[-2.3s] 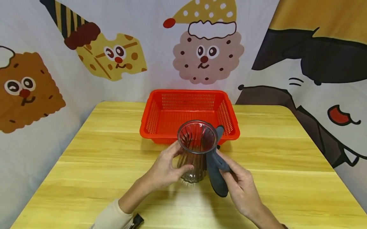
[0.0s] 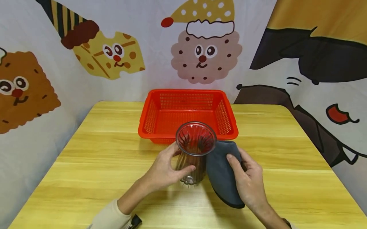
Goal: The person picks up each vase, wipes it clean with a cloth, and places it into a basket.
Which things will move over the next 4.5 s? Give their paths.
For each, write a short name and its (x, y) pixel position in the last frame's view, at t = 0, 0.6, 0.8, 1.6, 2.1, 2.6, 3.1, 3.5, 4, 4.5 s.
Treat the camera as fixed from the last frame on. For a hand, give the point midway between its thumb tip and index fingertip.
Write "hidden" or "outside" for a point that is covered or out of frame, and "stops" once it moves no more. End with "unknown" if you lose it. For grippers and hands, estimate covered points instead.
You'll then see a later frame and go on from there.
dark gray cloth: (224, 173) (219, 174) (220, 175) (221, 181) (222, 182) (228, 173) (222, 176) (222, 179) (224, 179) (224, 182)
right hand: (228, 150) (220, 156) (219, 157) (218, 161) (216, 163) (228, 151) (228, 152) (222, 155) (220, 157) (219, 160)

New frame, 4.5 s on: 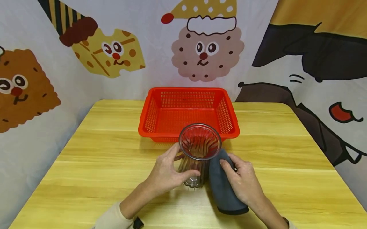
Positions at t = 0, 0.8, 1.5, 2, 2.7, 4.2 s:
right hand: (221, 160) (219, 160) (231, 151) (224, 156) (220, 159) (231, 156)

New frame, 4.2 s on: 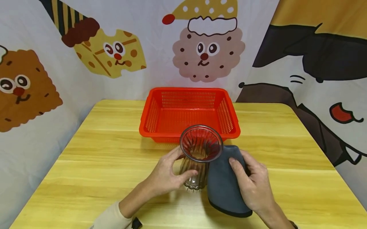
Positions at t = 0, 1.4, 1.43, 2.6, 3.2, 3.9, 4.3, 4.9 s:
right hand: (231, 156) (222, 160) (222, 160) (232, 155) (229, 159) (224, 159) (221, 159) (220, 160)

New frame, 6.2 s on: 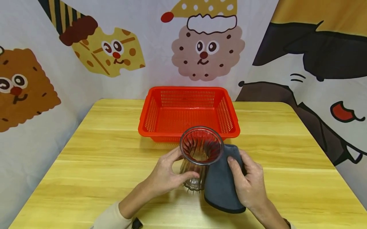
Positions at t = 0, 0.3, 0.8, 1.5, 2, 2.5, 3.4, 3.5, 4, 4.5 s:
right hand: (229, 155) (227, 156) (224, 158) (220, 160) (228, 155) (233, 154) (226, 156) (226, 156) (222, 157) (226, 161)

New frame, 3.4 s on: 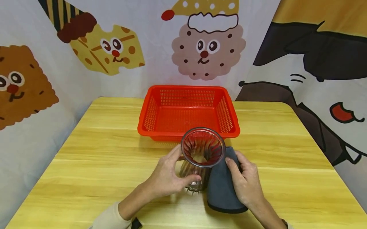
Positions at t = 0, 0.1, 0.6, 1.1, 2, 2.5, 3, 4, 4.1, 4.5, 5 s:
ribbed glass vase: (200, 161) (199, 161) (199, 161) (200, 161) (202, 160) (202, 160) (202, 159) (200, 160) (200, 159) (194, 160) (170, 147)
dark gray cloth: (226, 181) (226, 180) (224, 182) (232, 183) (264, 167) (265, 167) (257, 172) stops
left hand: (199, 161) (198, 161) (200, 164) (201, 163) (201, 162) (201, 161) (200, 160) (200, 165) (201, 165) (195, 165) (172, 155)
right hand: (227, 157) (226, 157) (222, 157) (226, 162) (275, 156) (257, 159) (243, 168) (233, 125) stops

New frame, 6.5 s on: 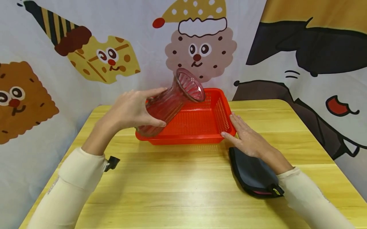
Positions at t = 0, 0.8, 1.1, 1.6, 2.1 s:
ribbed glass vase: (169, 104) (176, 116) (179, 121) (183, 125) (184, 126)
left hand: (167, 107) (178, 117) (181, 122) (183, 126) (185, 126)

